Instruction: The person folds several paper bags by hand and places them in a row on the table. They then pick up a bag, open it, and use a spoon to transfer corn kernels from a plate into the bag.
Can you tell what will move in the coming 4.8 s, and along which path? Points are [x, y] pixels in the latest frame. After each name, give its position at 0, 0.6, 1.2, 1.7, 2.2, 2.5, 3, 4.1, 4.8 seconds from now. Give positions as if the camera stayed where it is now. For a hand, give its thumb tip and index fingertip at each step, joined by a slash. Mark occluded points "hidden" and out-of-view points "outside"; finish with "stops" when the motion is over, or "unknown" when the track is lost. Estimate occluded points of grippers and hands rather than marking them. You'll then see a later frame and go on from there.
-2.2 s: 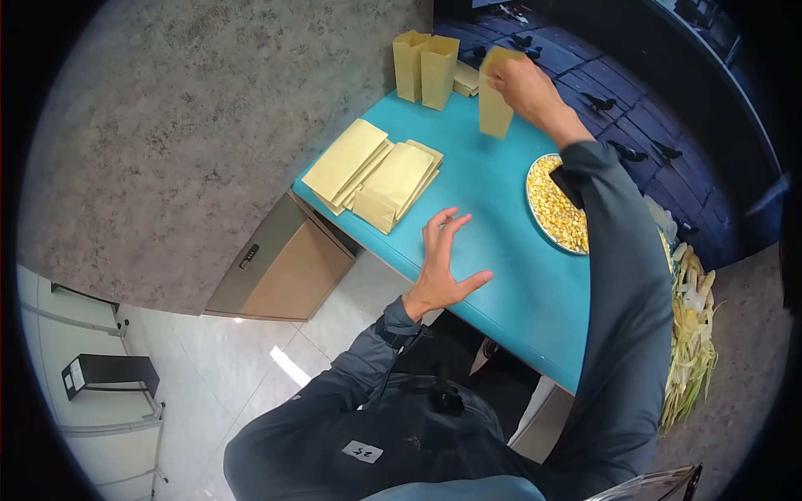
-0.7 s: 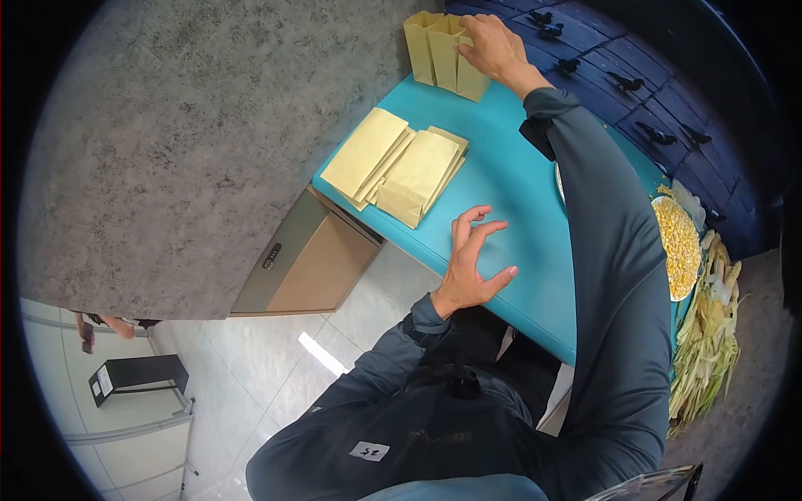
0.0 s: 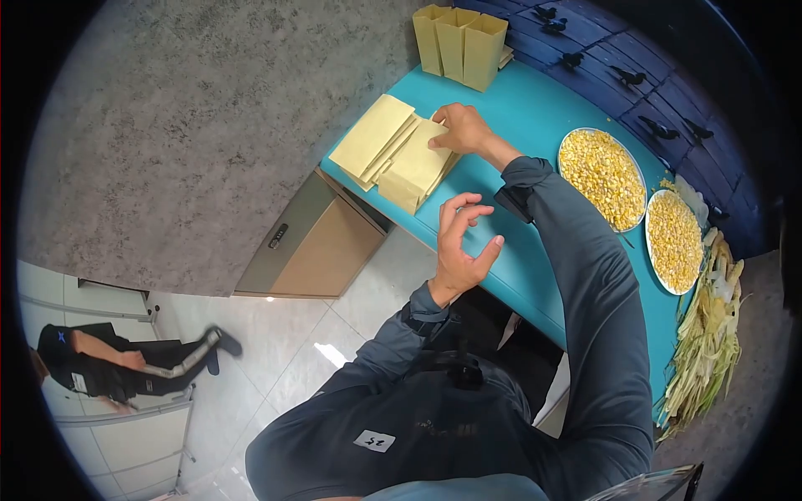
tan paper bag: [417, 164] [547, 211] [633, 294] [628, 296] [635, 288] [619, 295] [625, 306] [620, 297] [626, 298]
left hand: [498, 241]/[491, 210] [500, 237]/[450, 167] [570, 293]/[580, 251] [567, 286]/[573, 238] [572, 297]/[576, 218] [553, 223]/[578, 232] [573, 290]/[580, 233] [566, 287]/[568, 217] [566, 261]/[570, 214]
right hand: [431, 145]/[439, 121] [560, 184]/[553, 180] [655, 260]/[645, 255] [648, 280]/[630, 272] [649, 291]/[632, 275] [602, 341]/[609, 309] [644, 301]/[620, 287] [629, 308]/[603, 300] [625, 321]/[610, 299]

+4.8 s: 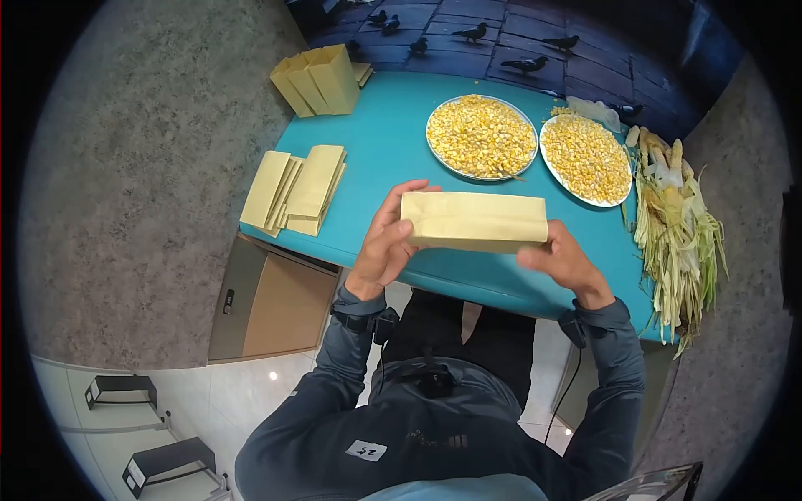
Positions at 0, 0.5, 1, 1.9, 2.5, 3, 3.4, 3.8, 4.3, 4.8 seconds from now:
tan paper bag: [474, 220] [476, 225] [477, 233] [478, 230] [455, 209] [396, 141] [370, 82] [361, 85] [359, 85] [353, 87]
left hand: [404, 218]/[420, 178] [420, 252]/[415, 173] [431, 265]/[423, 186] [425, 262]/[422, 197] [405, 251]/[396, 195] [356, 232]/[327, 181] [383, 243]/[353, 189] [378, 242]/[357, 194] [377, 243]/[363, 198] [378, 242]/[366, 205]
right hand: [519, 249]/[496, 236] [526, 231]/[501, 223] [525, 228]/[499, 227] [526, 237]/[503, 227] [505, 230]/[506, 220] [394, 129]/[395, 118] [354, 66]/[349, 64] [345, 67]/[341, 65] [339, 69]/[332, 63] [326, 73]/[323, 62]

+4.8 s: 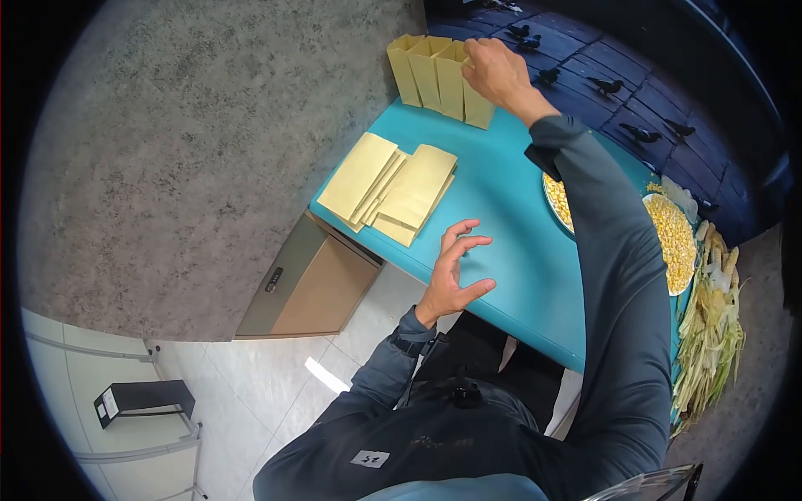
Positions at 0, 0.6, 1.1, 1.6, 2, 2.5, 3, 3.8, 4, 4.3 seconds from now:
tan paper bag: [416, 192] [414, 188] [463, 214] [562, 265] [576, 310] [582, 312] [587, 319] stops
left hand: [493, 286]/[489, 241] [444, 294]/[448, 283] [437, 226]/[486, 215] [577, 308]/[575, 249] [565, 319]/[606, 286] [552, 335]/[595, 273] [552, 345]/[596, 272] [556, 339]/[588, 260] [564, 337]/[585, 254] [567, 339]/[586, 264]
right hand: [470, 75]/[468, 61] [414, 225]/[421, 208] [512, 262]/[509, 248] [591, 359]/[632, 327] [589, 349]/[616, 333] [604, 355]/[618, 350] [599, 359]/[602, 347] [613, 346]/[603, 331] [607, 354]/[596, 336] [617, 348]/[604, 323]

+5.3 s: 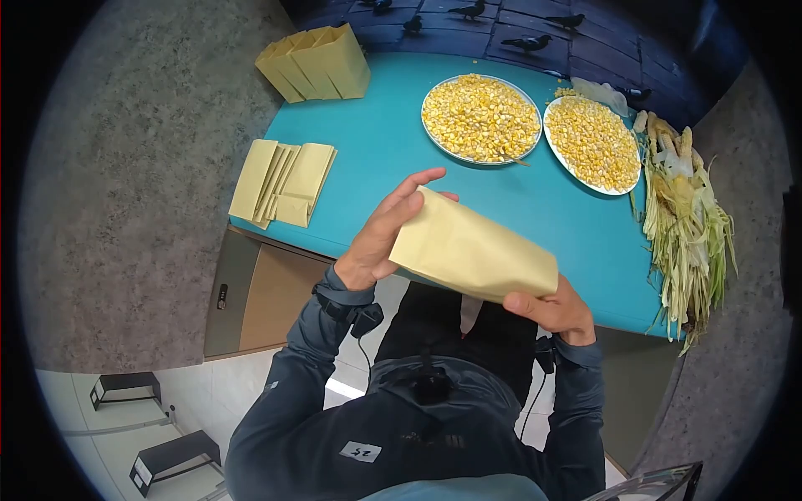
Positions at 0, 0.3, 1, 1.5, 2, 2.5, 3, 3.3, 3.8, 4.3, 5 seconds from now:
tan paper bag: [474, 248] [477, 238] [471, 259] [479, 262] [470, 238] [459, 240] [474, 248] [462, 221] [404, 122] [376, 58] [369, 67]
left hand: [419, 189]/[445, 175] [414, 174]/[446, 184] [414, 217]/[445, 185] [426, 269]/[449, 210] [419, 276]/[429, 200] [380, 186]/[433, 184] [414, 245]/[434, 188] [403, 256]/[409, 182] [371, 234]/[327, 161] [391, 242]/[354, 175] [386, 241]/[360, 180]
right hand: [508, 299]/[493, 261] [496, 296]/[489, 260] [498, 306]/[479, 269] [533, 282]/[502, 252] [535, 244]/[499, 234] [493, 297]/[481, 264] [538, 253]/[500, 245] [527, 234]/[513, 230] [402, 89]/[406, 91] [356, 48]/[356, 44] [343, 52]/[343, 44]

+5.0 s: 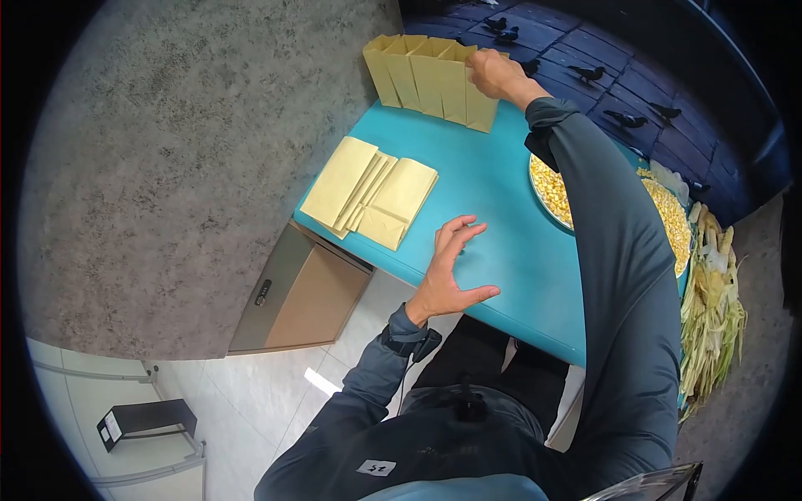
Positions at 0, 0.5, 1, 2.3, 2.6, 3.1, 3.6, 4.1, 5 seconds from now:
tan paper bag: [397, 203] [397, 203] [397, 203] [573, 301] [584, 324] [603, 324] [591, 318] [595, 320] [588, 319]
left hand: [498, 294]/[483, 226] [494, 290]/[490, 245] [479, 293]/[478, 272] [559, 346]/[570, 275] [563, 345]/[591, 285] [576, 345]/[589, 270] [569, 352]/[588, 277] [570, 358]/[586, 261] [571, 337]/[580, 265]
right hand: [473, 77]/[470, 67] [471, 72]/[479, 58] [398, 197]/[405, 175] [615, 334]/[647, 302] [617, 361]/[625, 344] [643, 362]/[641, 340] [626, 371]/[622, 350] [626, 369]/[622, 347] [623, 359]/[618, 324]

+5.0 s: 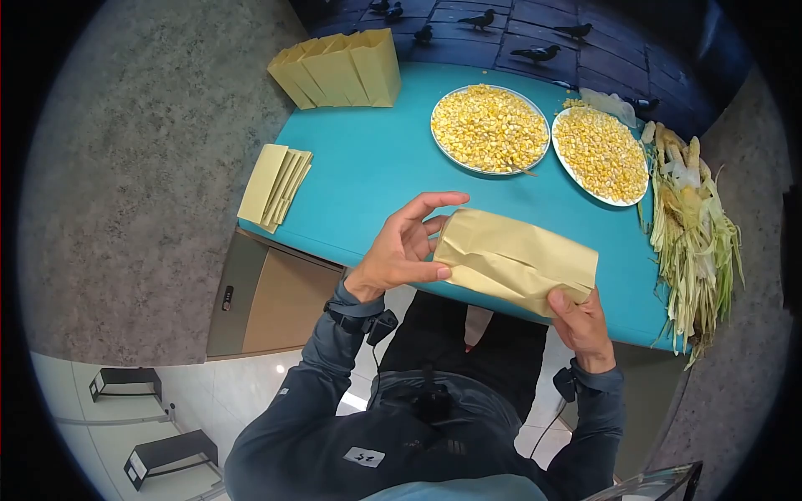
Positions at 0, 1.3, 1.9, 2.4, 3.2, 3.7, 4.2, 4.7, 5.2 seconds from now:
tan paper bag: [515, 261] [494, 253] [488, 253] [440, 225] [348, 53] [353, 71] [347, 70] [247, 88] [247, 88]
left hand: [452, 272]/[462, 196] [436, 250]/[456, 203] [426, 232]/[449, 192] [419, 242]/[404, 172] [398, 240]/[350, 180] [395, 238]/[353, 183] [394, 236]/[354, 183] [370, 235]/[353, 199] [329, 301]/[331, 284]
right hand: [553, 296]/[543, 257] [535, 306]/[523, 275] [520, 317]/[510, 290] [514, 283]/[516, 266] [391, 34]/[392, 26] [384, 50]/[381, 43] [382, 58]/[385, 38] [313, 106]/[308, 89] [270, 186]/[266, 186]

